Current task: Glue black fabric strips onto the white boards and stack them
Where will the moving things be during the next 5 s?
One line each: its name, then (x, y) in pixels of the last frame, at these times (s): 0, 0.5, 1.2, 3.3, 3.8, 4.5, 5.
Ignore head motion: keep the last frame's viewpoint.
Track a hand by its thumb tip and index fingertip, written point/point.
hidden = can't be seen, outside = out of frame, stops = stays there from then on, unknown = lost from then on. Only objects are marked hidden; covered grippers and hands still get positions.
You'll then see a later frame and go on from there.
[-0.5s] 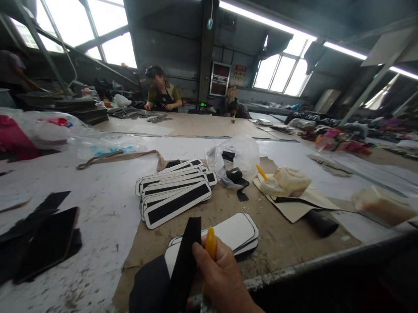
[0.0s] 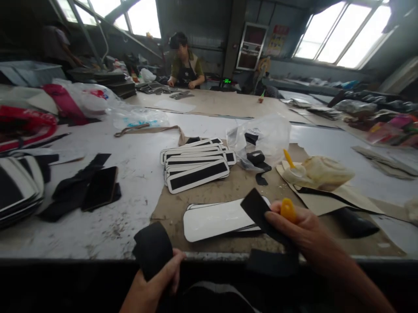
yellow-handled glue brush: (289, 222) (210, 204) (204, 210) (276, 197) (284, 214) (262, 180) (261, 183)
bunch of black fabric strips: (153, 250) (166, 219) (166, 217) (167, 221) (157, 223) (146, 197) (149, 189)
white rounded board: (225, 218) (221, 219) (221, 218) (221, 219) (221, 221) (203, 191) (203, 192)
black fabric strip: (271, 224) (218, 220) (220, 224) (221, 219) (221, 220) (203, 190) (203, 189)
left hand: (178, 246)/(178, 253) (187, 228)/(182, 237) (188, 221)/(182, 234) (189, 224)/(181, 232) (179, 228)/(176, 231) (168, 197)/(162, 202) unknown
right hand: (261, 214)/(268, 227) (202, 216)/(213, 218) (198, 218)/(205, 220) (266, 195)/(274, 207) (258, 209)/(275, 216) (239, 171)/(251, 181) (237, 174)/(249, 178)

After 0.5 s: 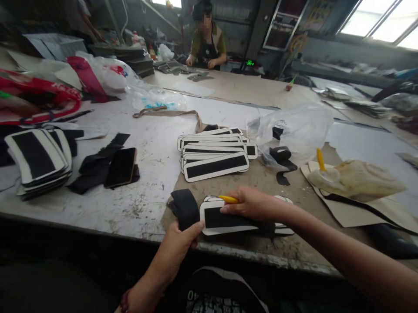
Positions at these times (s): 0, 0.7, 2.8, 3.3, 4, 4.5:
yellow-handled glue brush: (232, 200) (222, 204) (304, 202) (317, 223) (297, 183) (294, 186)
bunch of black fabric strips: (185, 209) (185, 206) (185, 210) (177, 212) (166, 184) (169, 176)
white rounded board: (243, 217) (243, 217) (239, 216) (241, 218) (225, 185) (222, 185)
black fabric strip: (240, 219) (240, 221) (240, 216) (242, 218) (225, 185) (224, 183)
left hand: (206, 221)/(199, 228) (207, 214)/(200, 225) (206, 216)/(197, 221) (199, 220)/(194, 221) (189, 187)/(181, 190) unknown
right hand: (223, 212)/(235, 215) (217, 211)/(223, 214) (293, 197)/(300, 212) (284, 213)/(303, 223) (269, 169)/(280, 181) (266, 171)/(278, 177)

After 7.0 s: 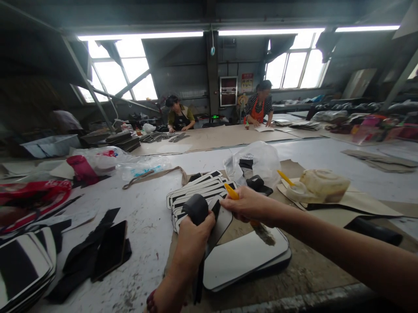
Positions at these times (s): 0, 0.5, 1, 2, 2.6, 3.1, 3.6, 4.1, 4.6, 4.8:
yellow-handled glue brush: (247, 212) (240, 210) (239, 213) (255, 204) (243, 198) (261, 201) (237, 249) (258, 241) (287, 229) (289, 226)
bunch of black fabric strips: (197, 210) (197, 202) (204, 199) (113, 277) (143, 235) (173, 253) (185, 270) (184, 274) stops
white rounded board: (220, 222) (218, 220) (211, 219) (199, 216) (194, 212) (202, 220) stops
white rounded board: (246, 257) (246, 257) (246, 257) (246, 257) (246, 257) (246, 257) (243, 257) (240, 258) stops
black fabric strip: (215, 213) hidden hidden (199, 216) (194, 212) (202, 220) stops
left hand: (214, 212)/(212, 218) (218, 211)/(215, 209) (218, 212)/(213, 218) (139, 257)/(142, 261) (168, 225)/(161, 233) (192, 257)/(190, 268) (205, 272)/(203, 279) (204, 274)/(203, 282) (205, 271)/(200, 281) (205, 271)/(199, 280)
right hand: (220, 203)/(232, 211) (216, 203)/(226, 211) (215, 204)/(226, 213) (229, 187)/(241, 194) (222, 194)/(230, 196) (251, 186)/(253, 205) (229, 236)/(237, 244) (246, 234)/(254, 241) (276, 223)/(280, 229) (278, 222)/(280, 228)

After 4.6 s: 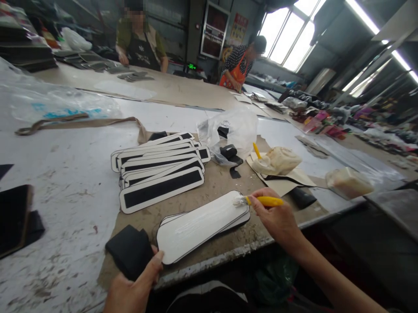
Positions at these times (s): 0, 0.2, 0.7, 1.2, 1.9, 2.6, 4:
yellow-handled glue brush: (259, 202) (265, 200) (209, 247) (183, 266) (195, 267) (258, 238) (174, 220)
bunch of black fabric strips: (131, 251) (131, 252) (131, 253) (128, 298) (133, 294) (110, 305) (128, 248)
white rounded board: (202, 226) (203, 226) (207, 224) (207, 240) (207, 240) (207, 240) (193, 227)
black fabric strip: hidden hidden hidden hidden (165, 261) (235, 282) (199, 231)
left hand: (165, 247)/(156, 253) (164, 247)/(155, 253) (166, 249)/(157, 256) (164, 305)/outside (171, 292)/(177, 296) (149, 297)/outside (154, 244)/(149, 259)
right hand: (250, 196)/(252, 201) (254, 196)/(255, 201) (202, 240)/(199, 245) (142, 300)/(162, 284) (160, 272)/(172, 274) (232, 228)/(224, 225) (171, 240)/(182, 233)

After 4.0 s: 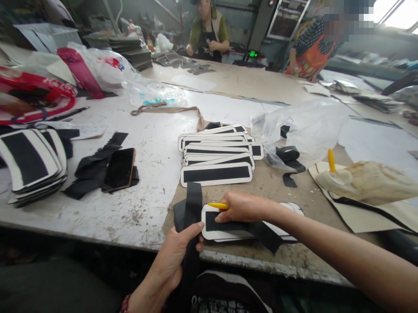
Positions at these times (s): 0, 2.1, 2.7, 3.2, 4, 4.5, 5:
yellow-handled glue brush: (222, 206) (312, 203) (298, 175) (283, 167) (292, 178) (296, 178) (292, 180)
bunch of black fabric strips: (187, 214) (191, 211) (168, 180) (167, 165) (159, 170) (154, 169) (152, 170)
white rounded board: (248, 222) (248, 221) (234, 185) (223, 169) (225, 175) (224, 175) (221, 175)
black fabric strip: (245, 226) (243, 221) (233, 186) (223, 170) (225, 176) (224, 175) (221, 176)
left hand: (207, 220)/(200, 230) (212, 219)/(202, 228) (193, 187)/(186, 194) (186, 167)/(178, 174) (182, 169)/(176, 175) (180, 169)/(178, 175) (178, 169)/(177, 175)
right hand: (218, 223)/(227, 221) (297, 203)/(308, 217) (273, 176)/(287, 182) (259, 162)/(270, 167) (268, 172)/(282, 181) (269, 172)/(284, 183) (265, 170)/(278, 178)

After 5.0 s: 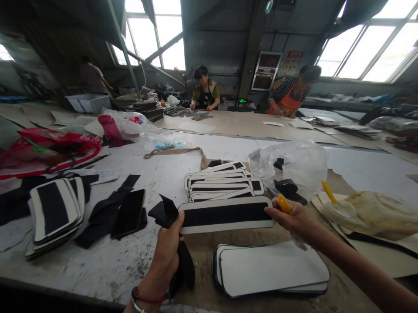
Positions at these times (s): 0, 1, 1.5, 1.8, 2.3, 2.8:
yellow-handled glue brush: (290, 217) (281, 196) (319, 236) (310, 264) (278, 271) (309, 271)
bunch of black fabric strips: (165, 213) (179, 210) (172, 215) (168, 231) (202, 253) (202, 253)
white rounded board: (226, 215) (224, 209) (229, 223) stops
black fabric strip: (226, 215) (224, 209) (229, 223) stops
left hand: (188, 211)/(186, 216) (195, 211)/(191, 218) (188, 220)/(188, 222) (193, 238)/(187, 244) (229, 270)/(220, 273) (227, 268)/(215, 284)
right hand: (264, 208)/(279, 215) (261, 186)/(269, 196) (318, 214)/(301, 232) (300, 248)/(292, 256) (262, 259)/(266, 268) (291, 260)/(293, 266)

